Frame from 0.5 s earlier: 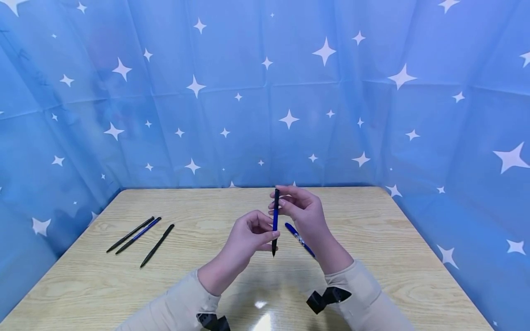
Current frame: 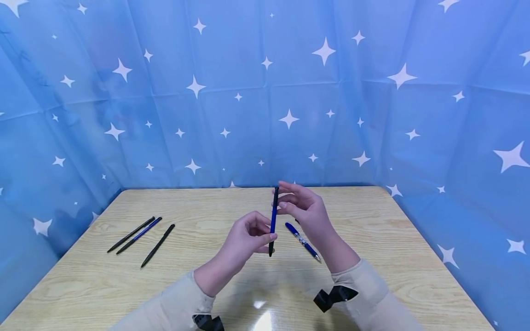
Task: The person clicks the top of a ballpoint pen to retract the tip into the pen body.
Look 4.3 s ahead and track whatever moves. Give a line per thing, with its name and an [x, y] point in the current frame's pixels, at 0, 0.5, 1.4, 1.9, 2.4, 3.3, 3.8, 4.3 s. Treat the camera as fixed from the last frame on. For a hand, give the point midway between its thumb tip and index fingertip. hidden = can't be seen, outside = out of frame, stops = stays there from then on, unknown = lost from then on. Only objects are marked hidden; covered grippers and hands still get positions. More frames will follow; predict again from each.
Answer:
slim blue pen with black grip: [273, 221] [252, 211] [214, 210] [193, 213] [168, 220] [150, 234] stops
left hand: [281, 231] [258, 219] [219, 216] [200, 215] [175, 225] [156, 238] [153, 242] [155, 242]
right hand: [286, 193] [298, 207] [311, 229] [319, 234] [319, 238] [316, 245] stops

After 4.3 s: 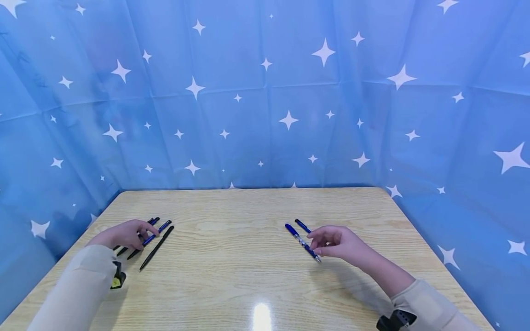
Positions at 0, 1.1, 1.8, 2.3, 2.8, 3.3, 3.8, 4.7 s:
black pen: [157, 247] [157, 247] [161, 246] [170, 243] [194, 235] [220, 227] [246, 226] [276, 228]
left hand: [154, 244] [168, 249] [166, 253] [177, 248] [201, 239] [226, 230] [252, 231] [280, 237]
right hand: [318, 244] [313, 245] [308, 250] [306, 249] [300, 244] [295, 241] [290, 232] [291, 206]

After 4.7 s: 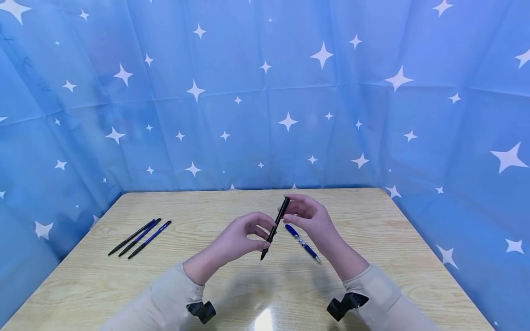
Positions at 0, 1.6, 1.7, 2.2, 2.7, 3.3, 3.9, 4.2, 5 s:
black pen: [276, 227] [279, 223] [279, 223] [281, 223] [268, 216] [227, 214] [199, 223] [186, 228] [159, 240]
left hand: [279, 237] [287, 236] [287, 236] [288, 236] [273, 229] [232, 224] [204, 227] [192, 233] [165, 247]

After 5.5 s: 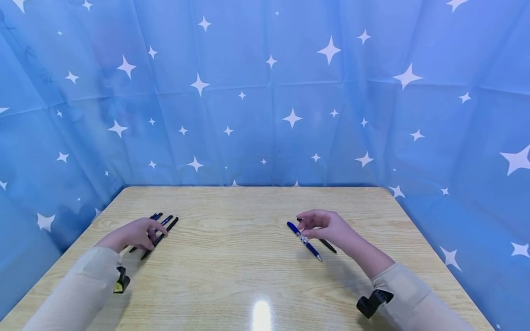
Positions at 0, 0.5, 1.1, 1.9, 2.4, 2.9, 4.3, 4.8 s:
blue and white patterned pen: [305, 241] [305, 241] [305, 241] [305, 241] [305, 240] [305, 241] [283, 217] [278, 212]
left hand: [165, 243] [168, 233] [205, 228] [243, 243] [254, 246] [262, 246] [269, 199] [279, 190]
right hand: [306, 225] [310, 223] [308, 230] [305, 244] [307, 247] [308, 247] [291, 224] [285, 218]

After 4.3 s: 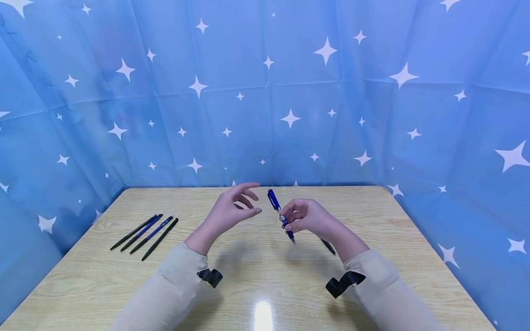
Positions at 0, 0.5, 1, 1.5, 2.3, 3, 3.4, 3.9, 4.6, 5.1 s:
blue and white patterned pen: [282, 216] [276, 211] [274, 209] [273, 208] [273, 209] [277, 208] [284, 217] [288, 230] [290, 235] [291, 237]
left hand: [267, 198] [278, 189] [279, 186] [277, 184] [276, 186] [267, 190] [259, 203] [256, 219] [253, 231] [254, 236]
right hand: [289, 223] [284, 217] [282, 216] [281, 216] [281, 217] [285, 216] [289, 220] [293, 233] [293, 238] [293, 240]

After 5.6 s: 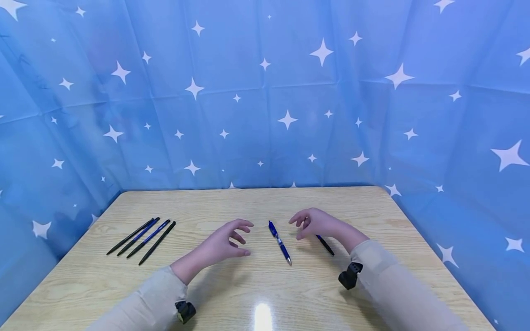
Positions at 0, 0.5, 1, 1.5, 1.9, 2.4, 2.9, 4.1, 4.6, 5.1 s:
slim blue pen with black grip: [320, 238] [320, 238] [320, 238] [320, 238] [316, 238] [308, 235] [297, 233] [276, 205] [277, 208] [275, 210]
left hand: [258, 239] [266, 239] [271, 240] [270, 239] [270, 238] [270, 229] [273, 209] [278, 183] [276, 186] [275, 188]
right hand: [300, 231] [313, 232] [318, 241] [319, 240] [320, 241] [312, 232] [296, 225] [280, 215] [275, 217] [275, 221]

